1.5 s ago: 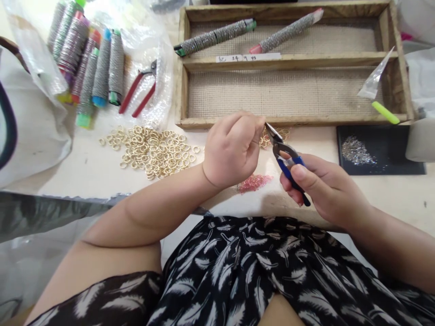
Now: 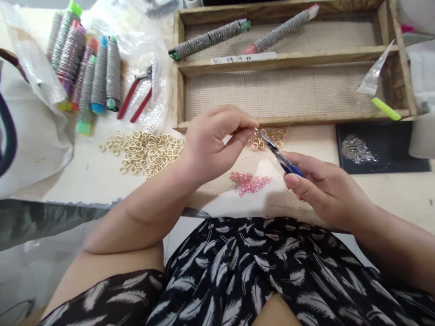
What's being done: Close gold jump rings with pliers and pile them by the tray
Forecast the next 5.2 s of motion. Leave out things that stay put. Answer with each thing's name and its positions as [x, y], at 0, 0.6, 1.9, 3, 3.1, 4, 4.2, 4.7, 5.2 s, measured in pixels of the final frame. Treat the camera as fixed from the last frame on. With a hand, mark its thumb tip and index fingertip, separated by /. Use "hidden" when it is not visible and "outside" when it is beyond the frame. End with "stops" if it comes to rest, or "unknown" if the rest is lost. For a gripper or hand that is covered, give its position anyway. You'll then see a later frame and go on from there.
blue-handled pliers: [282, 158] [280, 157] [284, 164] [285, 163] [285, 164] [297, 166] [299, 165] [294, 166] [294, 165]
gold jump ring: [258, 129] [254, 128] [257, 143] [257, 143] [257, 143] hidden hidden hidden hidden
bunch of gold jump rings: [160, 158] [160, 158] [160, 158] [160, 158] [160, 158] [160, 158] [160, 158] [188, 169] [195, 169]
left hand: [252, 131]/[261, 132] [254, 137]/[252, 147] [267, 136]/[251, 154] [253, 147]/[252, 153] [251, 147]/[250, 152] [186, 142]/[192, 146] [176, 158]/[175, 140] [204, 169]/[206, 157] [217, 158]/[219, 158]
right hand: [282, 176]/[267, 160] [280, 170]/[291, 190] [289, 181]/[267, 165] [287, 186]/[270, 160] [287, 186]/[271, 159] [294, 184]/[282, 158] [296, 183]/[285, 156] [292, 186]/[280, 157] [290, 186]/[280, 158]

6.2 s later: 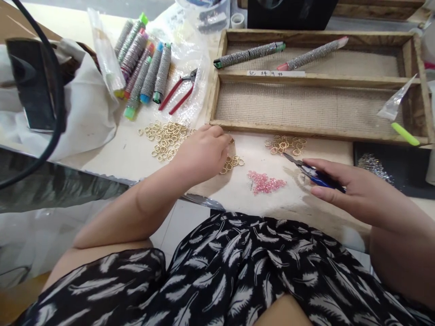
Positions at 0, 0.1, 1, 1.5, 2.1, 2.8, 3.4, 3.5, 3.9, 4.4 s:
blue-handled pliers: [309, 170] [309, 170] [312, 171] [309, 173] [309, 172] [311, 169] [309, 171] [309, 171] [312, 190] [312, 192]
bunch of gold jump rings: [230, 163] [232, 162] [207, 156] stops
left hand: [226, 146]/[229, 143] [229, 147]/[229, 149] [220, 127]/[221, 130] [222, 118]/[211, 117] [212, 92]/[209, 88] [247, 170]/[250, 173] [241, 160]/[239, 165] [246, 158]/[246, 163] [271, 157]/[278, 164] [272, 170]/[274, 177]
right hand: [304, 188]/[296, 163] [304, 187]/[298, 162] [305, 188]/[298, 162] [306, 188]/[299, 164] [304, 188]/[297, 163] [306, 186]/[299, 159] [305, 187]/[299, 161] [306, 188]/[299, 162] [315, 205]/[306, 181] [314, 206]/[305, 181]

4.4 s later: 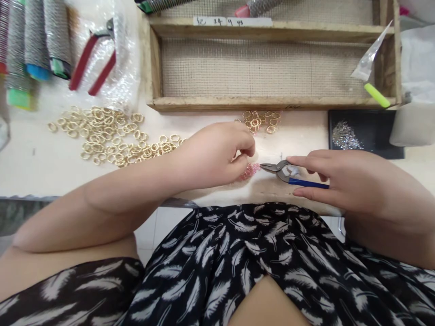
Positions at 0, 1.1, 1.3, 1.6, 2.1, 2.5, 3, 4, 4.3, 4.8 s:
blue-handled pliers: [289, 172] [291, 168] [292, 171] [298, 165] [296, 162] [295, 155] [294, 156] [296, 149] [295, 147] [294, 150]
gold jump ring: hidden hidden hidden hidden hidden hidden hidden [251, 152] [251, 142] [251, 120]
small pink bead charm: hidden hidden hidden hidden [259, 149] [258, 139] [258, 140] [259, 141] [258, 140] hidden
left hand: [244, 156]/[248, 163] [250, 156]/[249, 162] [258, 163]/[254, 166] [262, 161]/[255, 168] [250, 147]/[252, 153] [251, 140]/[252, 144] [252, 137]/[252, 143] [254, 139]/[251, 154] [254, 142]/[252, 147] [244, 122]/[250, 131]
right hand: [291, 187]/[282, 161] [297, 183]/[291, 159] [298, 186]/[292, 161] [303, 182]/[295, 158] [299, 179]/[289, 152] [294, 176]/[282, 147] [293, 174]/[282, 148] [303, 159]/[290, 132] [297, 160]/[290, 129] [293, 179]/[275, 143]

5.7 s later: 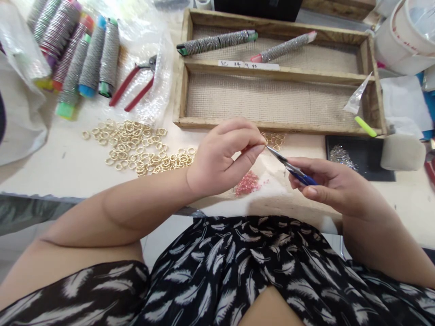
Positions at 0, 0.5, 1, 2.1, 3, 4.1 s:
blue-handled pliers: [291, 168] [294, 165] [293, 168] [291, 171] [290, 177] [286, 165]
gold jump ring: [265, 143] [261, 131] [268, 145] [267, 147] [262, 157] [263, 141]
left hand: [260, 145]/[264, 151] [254, 135]/[263, 140] [261, 148]/[266, 153] [258, 151]/[268, 152] [257, 154]/[264, 160] [254, 140]/[259, 148]
right hand: [297, 194]/[275, 165] [298, 185]/[283, 176] [297, 188]/[296, 191] [299, 187]/[297, 194] [303, 192]/[276, 180] [287, 189]/[275, 159]

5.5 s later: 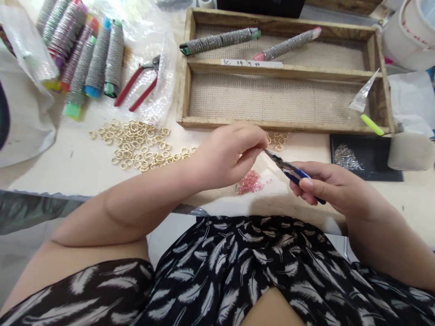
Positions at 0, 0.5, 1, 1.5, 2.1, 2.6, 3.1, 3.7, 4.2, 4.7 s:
left hand: [255, 147]/[264, 153] [253, 152]/[258, 157] [254, 151]/[259, 160] [255, 152]/[259, 158] [255, 151]/[256, 159] [256, 150]/[259, 159] [255, 151]/[267, 161] [257, 147]/[266, 154] [258, 153]/[266, 158] [255, 154]/[266, 163]
right hand: [291, 187]/[296, 192] [289, 186]/[277, 180] [296, 189]/[296, 198] [307, 182]/[295, 195] [309, 181]/[283, 188] [309, 180]/[281, 186] [310, 177]/[283, 188] [309, 174]/[298, 199] [310, 175]/[295, 204] [311, 175]/[281, 192]

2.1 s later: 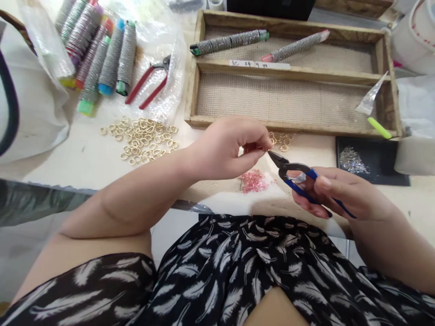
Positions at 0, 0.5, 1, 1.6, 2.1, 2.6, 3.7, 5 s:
left hand: [262, 150]/[263, 158] [263, 149]/[266, 158] [262, 150]/[273, 160] [264, 146]/[272, 154] [265, 152]/[273, 158] [262, 153]/[272, 162] [257, 151]/[262, 159] [263, 152]/[269, 161]
right hand: [316, 181]/[288, 188] [316, 180]/[286, 186] [317, 177]/[288, 188] [316, 174]/[303, 199] [317, 175]/[301, 204] [318, 175]/[287, 191] [310, 180]/[296, 205] [315, 176]/[300, 206]

